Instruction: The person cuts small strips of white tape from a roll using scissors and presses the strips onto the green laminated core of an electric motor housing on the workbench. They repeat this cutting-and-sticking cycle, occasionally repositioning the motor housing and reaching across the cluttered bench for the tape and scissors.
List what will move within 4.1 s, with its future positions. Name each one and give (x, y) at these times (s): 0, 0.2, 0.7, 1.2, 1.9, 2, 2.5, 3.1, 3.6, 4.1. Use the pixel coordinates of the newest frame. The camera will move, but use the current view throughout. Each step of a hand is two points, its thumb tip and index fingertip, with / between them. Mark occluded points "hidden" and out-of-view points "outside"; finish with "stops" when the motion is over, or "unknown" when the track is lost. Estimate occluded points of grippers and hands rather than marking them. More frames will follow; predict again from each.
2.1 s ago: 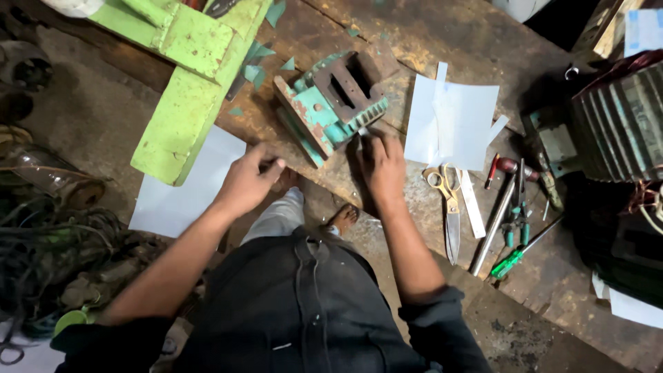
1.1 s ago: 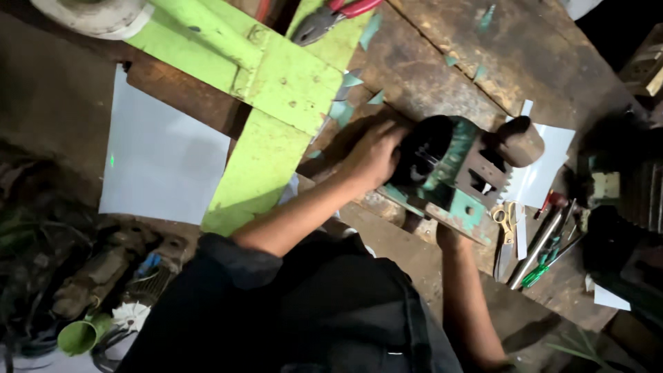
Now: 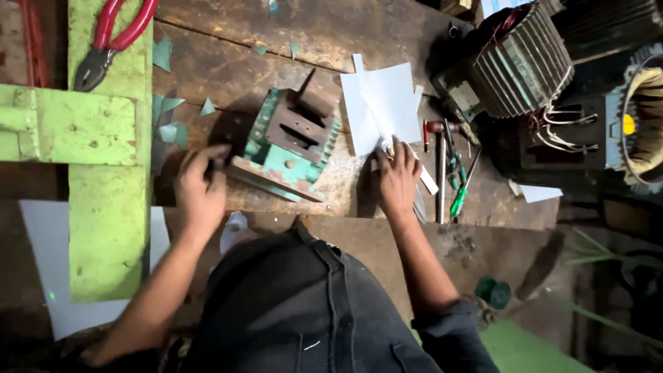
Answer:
small white strip: hidden (371, 158) (389, 222) (413, 257) (422, 271) (426, 275) (426, 271) (390, 235) (347, 229) hidden
left hand: (220, 161)/(223, 148) (265, 212)/(270, 205) (391, 225)/(390, 207) (406, 248)/(404, 241) (424, 258)/(416, 249) (425, 258)/(415, 249) (431, 259)/(418, 247) (385, 243)/(389, 221) (334, 209)/(328, 207) (301, 231)/(299, 226)
right hand: (378, 170)/(380, 145) (360, 198)/(363, 171) (395, 217)/(390, 206) (422, 260)/(423, 250) (429, 252)/(428, 247) (436, 255)/(435, 250) (432, 248)/(430, 239) (406, 230)/(401, 217) (404, 224)/(400, 217) (386, 239)/(385, 233)

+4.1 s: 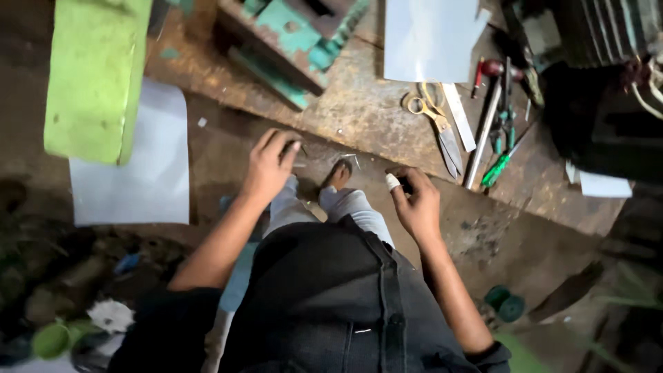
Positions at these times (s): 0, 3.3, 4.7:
small white strip: hidden (298, 183) (359, 166)
left hand: (296, 146)/(295, 140) (296, 183)/(294, 179) (353, 160)/(355, 151)
right hand: (393, 181)/(394, 174) (405, 141)/(401, 133) (373, 178)/(375, 166)

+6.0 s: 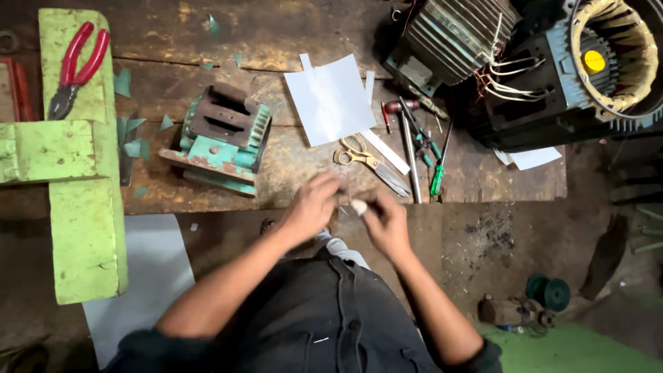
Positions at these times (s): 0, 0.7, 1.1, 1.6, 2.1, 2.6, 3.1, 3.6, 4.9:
gold-handled scissors: (371, 164) (350, 184) (356, 174) (370, 196) (370, 185) (355, 179) (340, 176) (368, 190) (346, 181)
small white strip: (345, 203) (320, 170) (321, 170) (337, 168) (324, 156) (332, 153) (336, 166) (339, 179) (313, 169)
left hand: (338, 195)/(340, 188) (329, 201)/(334, 179) (333, 197)/(336, 179) (341, 198)/(351, 188) (320, 174)/(317, 165) (319, 173)/(323, 165) (320, 183)/(323, 162) (335, 178)/(335, 175) (322, 203)/(328, 179)
right hand: (359, 207)/(359, 199) (347, 185)/(352, 172) (351, 172)/(350, 160) (353, 178)/(346, 182) (354, 181)/(353, 176) (352, 185)/(348, 166) (341, 183)/(336, 166) (345, 185)/(344, 180) (340, 183)/(346, 171)

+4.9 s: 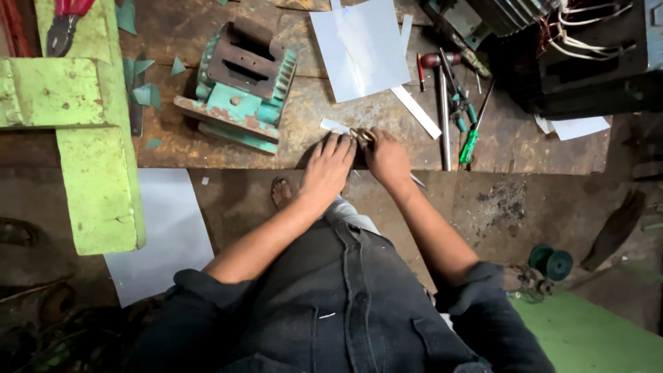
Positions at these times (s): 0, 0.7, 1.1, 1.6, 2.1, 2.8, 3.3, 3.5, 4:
gold-handled scissors: (369, 141) (380, 107) (393, 120) stops
small white strip: (335, 126) (363, 122) (316, 143) hidden hidden (283, 109) (283, 107) (283, 103) hidden
left hand: (343, 163)/(351, 138) (349, 130)/(356, 119) (312, 142)/(309, 138) (261, 190)/(257, 183) (259, 193)/(255, 186) (258, 187)/(254, 181) (247, 182)/(240, 178) (216, 150)/(204, 148) (212, 130)/(195, 103)
right hand: (363, 143)/(370, 131) (373, 137)/(380, 114) (331, 157)/(326, 134) (285, 108)/(285, 99) (281, 107)/(283, 99) (288, 117)/(288, 103) stops

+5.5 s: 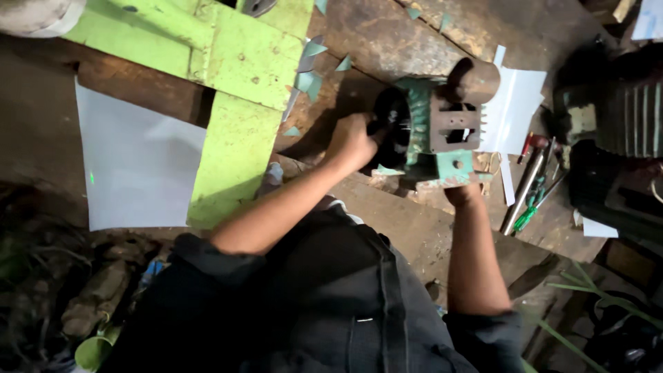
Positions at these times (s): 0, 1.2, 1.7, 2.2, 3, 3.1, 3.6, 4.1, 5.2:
small teal motor housing: (433, 133) (419, 130) stops
small white strip: hidden (430, 165) (440, 168) (455, 209) (480, 255) (470, 248) (482, 244) (475, 234) (462, 231)
left hand: (387, 128)/(377, 119) (415, 216)/(421, 202) (426, 197)/(437, 168) (436, 210)/(444, 200) (487, 237)/(486, 229) (477, 232)/(477, 225) (497, 232)/(489, 219) (472, 243)/(486, 218) (464, 230)/(466, 223)
right hand: (455, 144)/(449, 144) (427, 211)/(435, 184) (456, 208)/(465, 198) (468, 219)/(475, 206) (500, 254)/(509, 246) (495, 245)/(502, 238) (499, 234)/(502, 226) (487, 238)/(487, 232) (472, 231)/(478, 235)

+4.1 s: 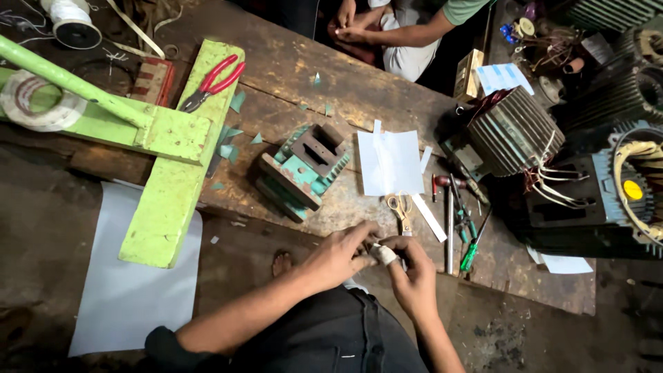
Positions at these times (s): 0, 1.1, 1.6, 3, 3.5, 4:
gold-handled scissors: (401, 214) (401, 214) (401, 214) (399, 226) (381, 242) (397, 228)
small white strip: (373, 249) (369, 253) (380, 252) (363, 218) (361, 221) (361, 215)
left hand: (372, 257)/(374, 230) (367, 250)/(369, 244) (379, 247)/(373, 238) (365, 247)/(371, 233) (357, 250)/(365, 238) (367, 238)/(373, 227)
right hand: (386, 252)/(385, 247) (380, 253)/(388, 257) (383, 267)/(386, 260) (397, 230)/(401, 219) (385, 243)/(386, 228) (392, 231)/(397, 222)

